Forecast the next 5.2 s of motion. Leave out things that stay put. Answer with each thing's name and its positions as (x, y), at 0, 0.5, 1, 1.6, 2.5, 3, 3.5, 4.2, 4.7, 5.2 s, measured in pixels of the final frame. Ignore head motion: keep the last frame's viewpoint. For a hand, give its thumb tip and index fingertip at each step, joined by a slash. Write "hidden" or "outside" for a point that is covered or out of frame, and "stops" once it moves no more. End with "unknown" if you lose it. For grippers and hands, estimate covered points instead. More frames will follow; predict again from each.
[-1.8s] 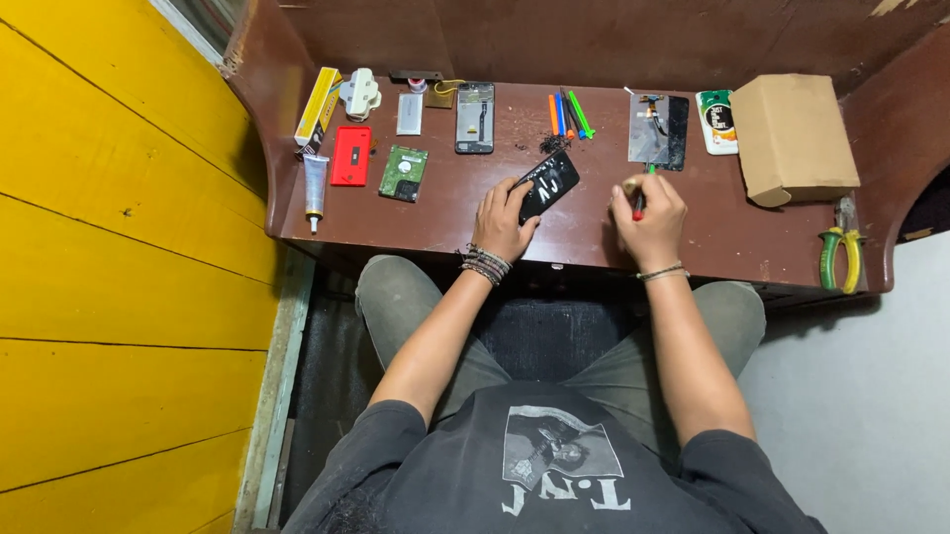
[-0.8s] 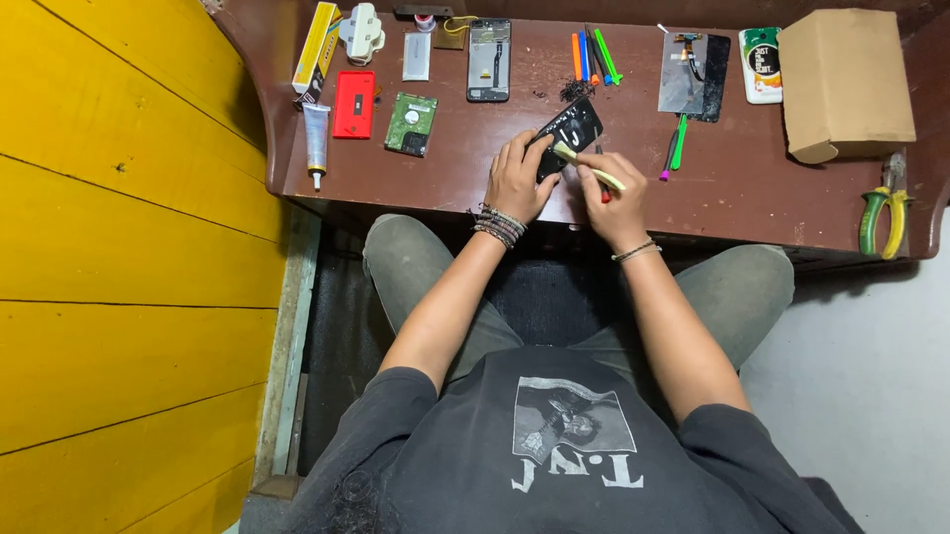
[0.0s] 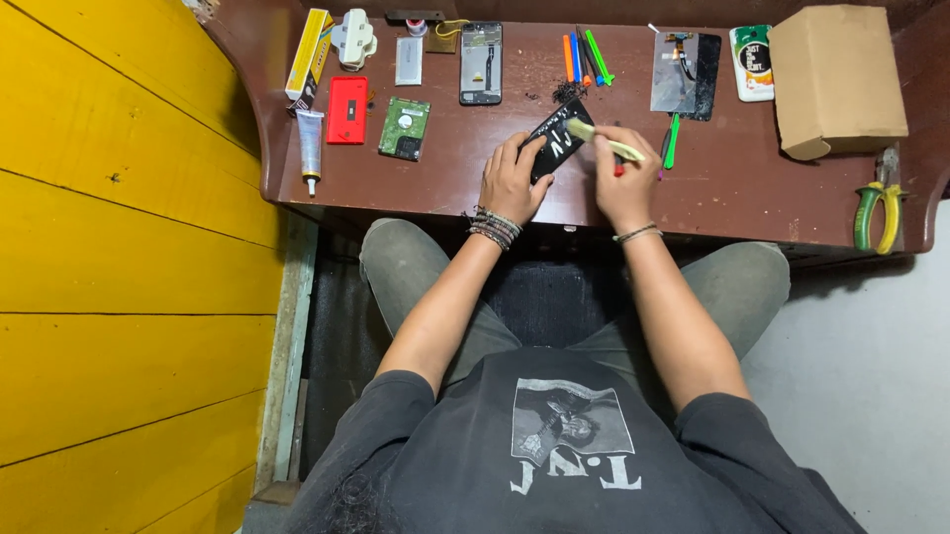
small cream brush: (606, 142) (637, 125) (623, 127) (618, 181) (585, 193) (625, 205) (625, 200) (615, 172) (612, 170) (594, 180)
red-capped precision screwdriver: (617, 165) (651, 147) (644, 142) (644, 190) (607, 213) (637, 233) (638, 223) hidden hidden hidden
right hand: (599, 137)/(593, 134) (633, 121)/(626, 114) (617, 122)/(611, 119) (613, 185)/(607, 177) (581, 200)/(574, 195) (620, 208)/(615, 204) (618, 198)/(615, 194) (608, 178)/(607, 173) (601, 171)/(597, 166) (585, 186)/(584, 180)

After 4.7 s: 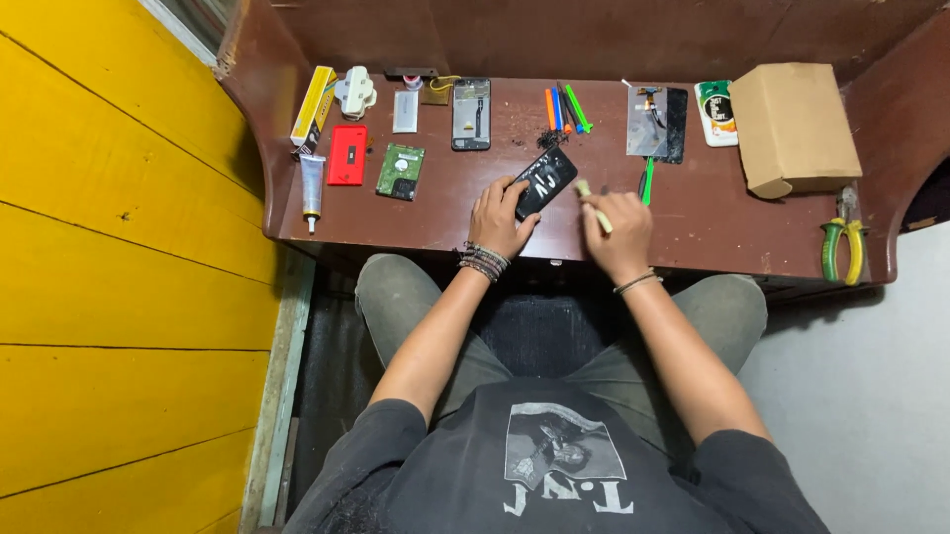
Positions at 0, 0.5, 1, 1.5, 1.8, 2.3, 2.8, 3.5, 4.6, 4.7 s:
small cream brush: (595, 208) (582, 217) (619, 167) (613, 184) (564, 220) (475, 188) (523, 169) (529, 146) (521, 173) (501, 171)
red-capped precision screwdriver: hidden hidden hidden (627, 196) (589, 238) (567, 198) stops
left hand: (538, 216)/(526, 182) (540, 217)/(529, 182) (540, 217)/(528, 183) (538, 216)/(523, 183) (541, 219)/(537, 187) (501, 188)/(502, 181) (537, 173)/(538, 161) (536, 151)/(529, 151) (518, 177)/(518, 172) (505, 178)/(502, 174)
right hand: (585, 208)/(582, 204) (572, 222)/(570, 217) (616, 168)/(617, 168) (612, 175)/(605, 174) (568, 216)/(567, 212) (555, 189)/(550, 179) (559, 200)/(549, 193) stops

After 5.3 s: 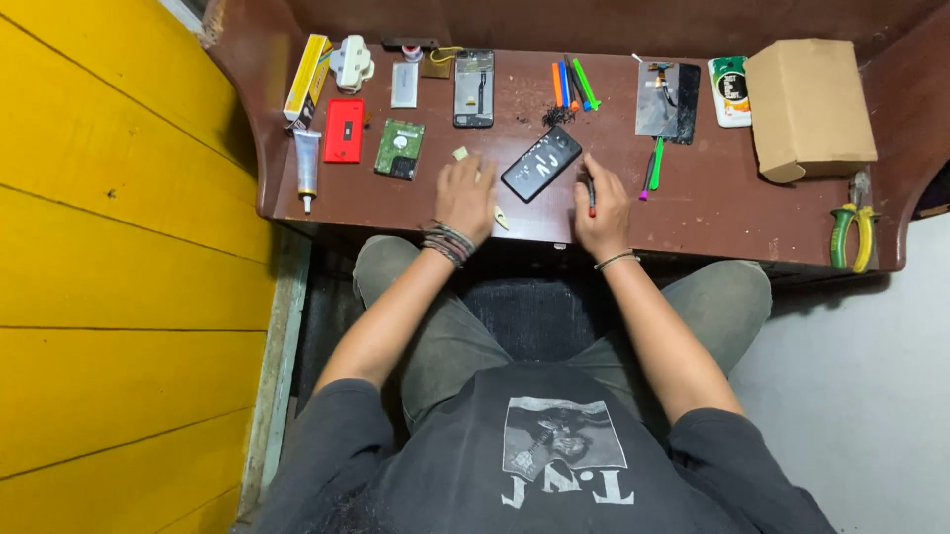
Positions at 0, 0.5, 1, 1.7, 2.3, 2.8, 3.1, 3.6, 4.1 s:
red-capped precision screwdriver: (591, 194) (574, 199) stops
left hand: (495, 187)/(495, 161) (541, 199)/(518, 161) (539, 198)/(519, 163) (537, 199)/(517, 164) (536, 200)/(517, 166) (535, 201)/(515, 167) (537, 202)/(517, 166) (537, 198)/(515, 158) (538, 197)/(516, 158)
right hand: (580, 186)/(584, 158) (559, 191)/(555, 184) (552, 188)/(551, 185) (552, 191)/(549, 189) (547, 191)/(545, 189) (545, 194)/(543, 191) (547, 195)/(544, 191) stops

